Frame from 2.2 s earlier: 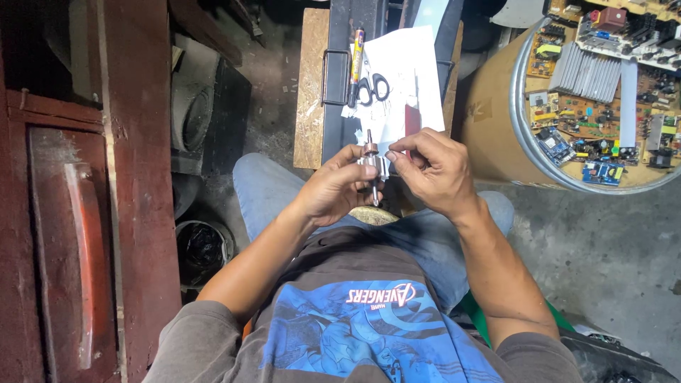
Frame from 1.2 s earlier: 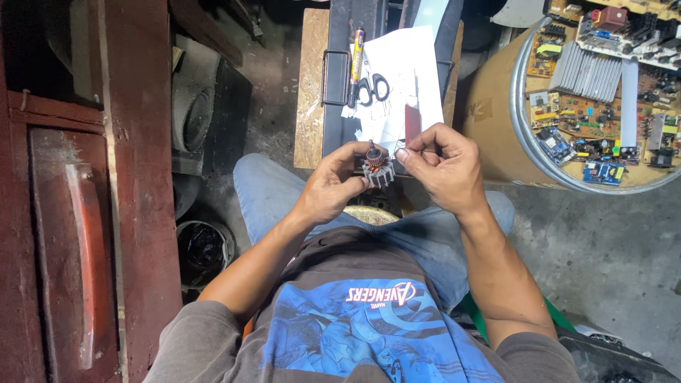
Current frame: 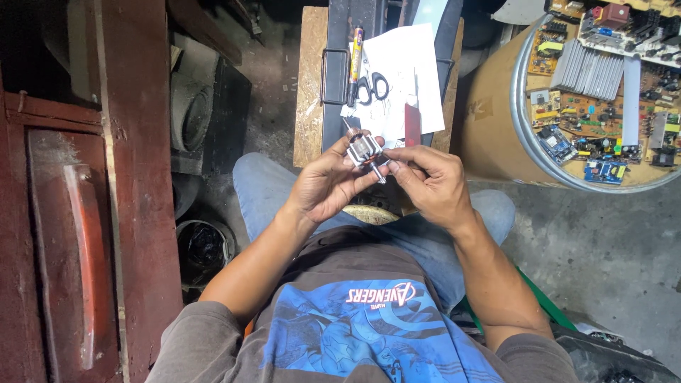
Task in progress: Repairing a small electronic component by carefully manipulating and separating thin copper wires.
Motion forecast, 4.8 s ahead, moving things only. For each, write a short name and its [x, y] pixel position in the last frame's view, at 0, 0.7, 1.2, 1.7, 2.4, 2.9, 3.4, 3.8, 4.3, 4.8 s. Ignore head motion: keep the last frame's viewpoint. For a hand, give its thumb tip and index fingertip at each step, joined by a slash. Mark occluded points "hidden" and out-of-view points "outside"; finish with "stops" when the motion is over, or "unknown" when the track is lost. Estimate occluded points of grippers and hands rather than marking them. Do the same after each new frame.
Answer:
small motor armature with copper windings: [363, 150] [365, 147] [363, 157] [367, 163] [370, 165] [369, 165] [373, 171] stops
thin copper wire: [385, 160] [388, 163] [378, 167] [383, 155] [388, 154] [388, 153] [385, 155] [384, 156] [398, 146] [399, 146]
left hand: [351, 167]/[368, 135] [351, 160]/[365, 137] [359, 153]/[356, 155] [368, 163]/[361, 166] [370, 168]/[367, 157] [368, 168]/[364, 159] [376, 176]/[372, 158] [380, 180]/[371, 157] [375, 185]/[379, 152] [368, 186]/[378, 156]
right hand: [393, 162]/[386, 155] [396, 171]/[388, 163] [386, 171]/[383, 165] [389, 152]/[389, 152] [392, 153]/[393, 151] [393, 149]/[394, 147] [389, 152]/[391, 150] [387, 152]/[389, 152] [402, 150]/[413, 153] [407, 149]/[417, 155]

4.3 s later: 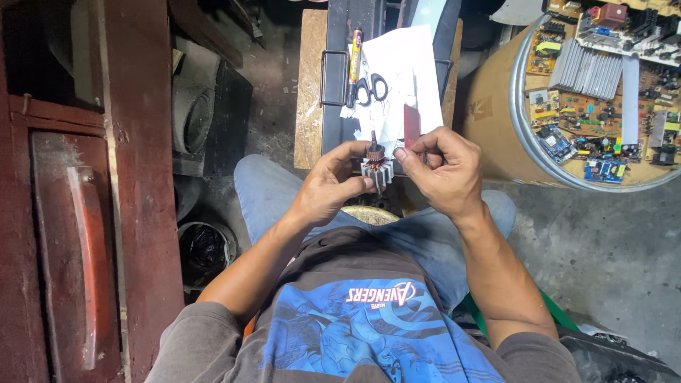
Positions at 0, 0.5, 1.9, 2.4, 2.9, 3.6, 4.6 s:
small motor armature with copper windings: [377, 168] [376, 170] [374, 171] [370, 168] [365, 150] [366, 153] [368, 163]
thin copper wire: [398, 146] [399, 145] [400, 146] [397, 151] [387, 163] [383, 168] [382, 157]
left hand: [376, 184]/[379, 152] [369, 186]/[379, 155] [367, 186]/[379, 155] [358, 183]/[376, 150] [351, 163]/[370, 135] [353, 154]/[361, 145] [369, 159]/[371, 165]
right hand: [402, 150]/[413, 153] [407, 148]/[417, 154] [405, 149]/[416, 156] [400, 155]/[406, 158] [390, 168]/[385, 161] [390, 169]/[382, 165] [386, 158]/[385, 155]

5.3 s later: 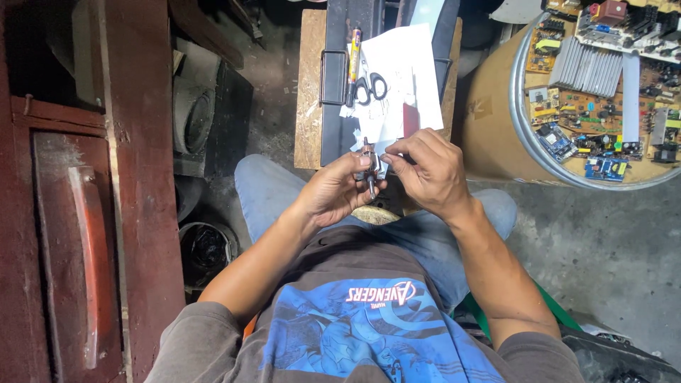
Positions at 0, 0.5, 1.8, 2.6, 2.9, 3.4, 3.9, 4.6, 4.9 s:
small motor armature with copper windings: [369, 165] [375, 167] [377, 170] [376, 168] [379, 167] [377, 168] [375, 170] [366, 150] [368, 150]
thin copper wire: [383, 154] [387, 157] [392, 152] [393, 150] [396, 148] [399, 146] [395, 152] [387, 169] [389, 169]
left hand: [369, 161]/[371, 163] [379, 176]/[376, 150] [380, 180]/[378, 155] [381, 183]/[379, 154] [375, 184]/[379, 151] [370, 183]/[382, 152] [364, 183]/[379, 149] [351, 163]/[371, 138] [353, 160]/[372, 140]
right hand: [387, 152]/[388, 151] [391, 154]/[391, 153] [397, 152]/[402, 157] [397, 149]/[404, 152] [400, 154]/[412, 159] [402, 150]/[410, 153] [401, 154]/[405, 156] [392, 176]/[385, 167] [395, 171]/[386, 168]

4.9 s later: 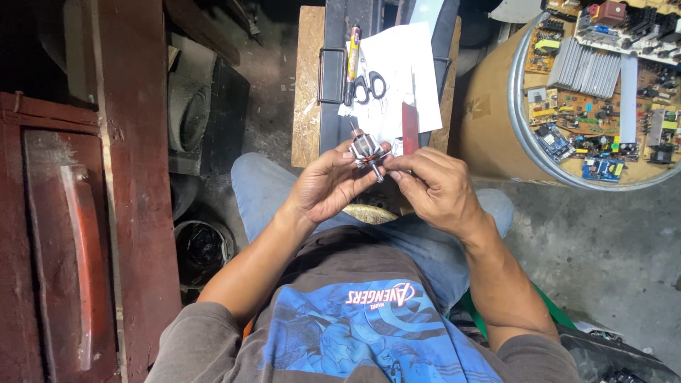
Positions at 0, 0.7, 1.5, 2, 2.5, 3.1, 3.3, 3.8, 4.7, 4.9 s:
small motor armature with copper windings: [366, 149] [366, 164] [370, 169] [374, 167] [374, 167] [373, 169] [372, 169] [370, 171] [367, 156] [366, 155]
thin copper wire: [387, 168] [377, 161] [383, 154] [390, 149] [393, 147] [394, 147] [394, 146] [392, 151] [387, 163] [387, 162]
left hand: [352, 159]/[370, 139] [365, 159]/[365, 162] [376, 175]/[372, 159] [374, 186]/[374, 154] [368, 183]/[373, 149] [366, 183]/[379, 150] [365, 184]/[378, 149] [362, 183]/[374, 152] [352, 171]/[374, 142] [353, 168]/[371, 140]
right hand: [394, 169]/[385, 167] [382, 161]/[380, 160] [388, 153]/[386, 153] [392, 156]/[397, 154] [393, 154]/[399, 152] [395, 155]/[398, 154] [396, 155]/[399, 154] [395, 158]/[397, 156] [393, 166]/[390, 163] [393, 166]/[389, 163]

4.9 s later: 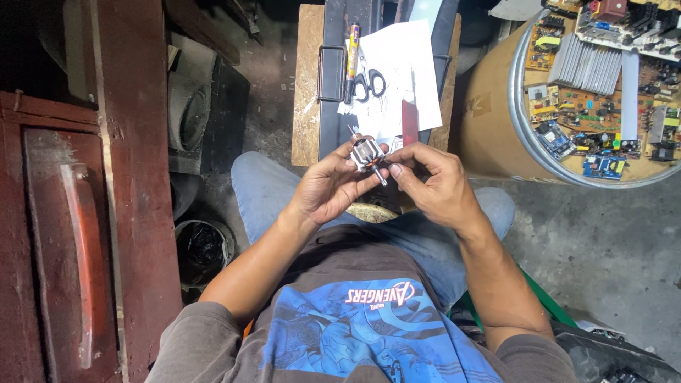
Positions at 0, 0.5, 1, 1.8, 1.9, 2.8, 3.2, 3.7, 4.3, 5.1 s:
small motor armature with copper windings: [366, 154] [353, 141] [361, 150] [367, 163] [367, 162] [368, 164] [370, 168] [374, 168] [373, 170] [365, 163]
thin copper wire: [387, 162] [387, 167] [384, 165] [381, 154] [381, 154] [385, 152] [383, 155] [395, 147] [397, 143] [391, 153]
left hand: [353, 167]/[371, 139] [345, 154]/[352, 131] [354, 147]/[358, 142] [368, 159]/[363, 159] [367, 159]/[363, 161] [367, 161]/[366, 157] [376, 175]/[371, 155] [368, 184]/[375, 151] [363, 185]/[378, 153] [352, 178]/[366, 146]
right hand: [394, 166]/[389, 162] [396, 174]/[389, 168] [389, 170]/[385, 168] [388, 153]/[383, 151] [387, 153]/[383, 151] [392, 155]/[389, 154] [389, 155]/[387, 156] [394, 155]/[403, 155] [399, 149]/[409, 152] [393, 157]/[394, 154]

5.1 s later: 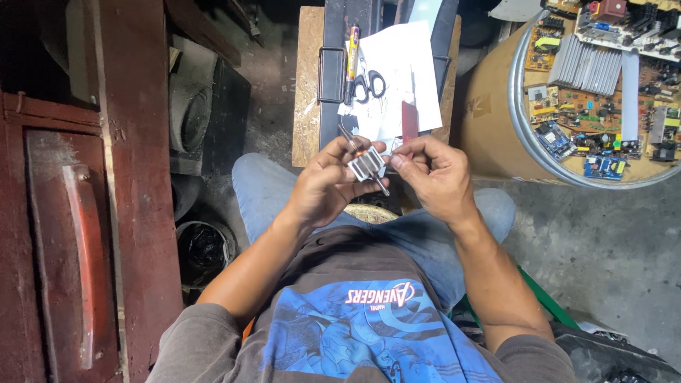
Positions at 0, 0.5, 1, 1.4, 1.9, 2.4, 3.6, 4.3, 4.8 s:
small motor armature with copper windings: [366, 164] [363, 151] [363, 157] [363, 164] [366, 164] [365, 165] [372, 169] stops
thin copper wire: [392, 154] [384, 164] [379, 172] [379, 163] [381, 157] [382, 156] [387, 154] [395, 147] [395, 146]
left hand: [352, 179]/[367, 147] [350, 167]/[369, 139] [355, 156]/[356, 151] [364, 158]/[363, 161] [367, 161]/[361, 164] [366, 161]/[361, 164] [374, 183]/[376, 155] [366, 185]/[377, 151] [362, 184]/[375, 152]
right hand: [394, 158]/[394, 155] [390, 171]/[384, 165] [386, 172]/[378, 170] [383, 165]/[382, 161] [387, 156]/[384, 156] [389, 156]/[384, 156] [390, 155]/[390, 155] [397, 151]/[399, 149] [398, 152]/[401, 151]

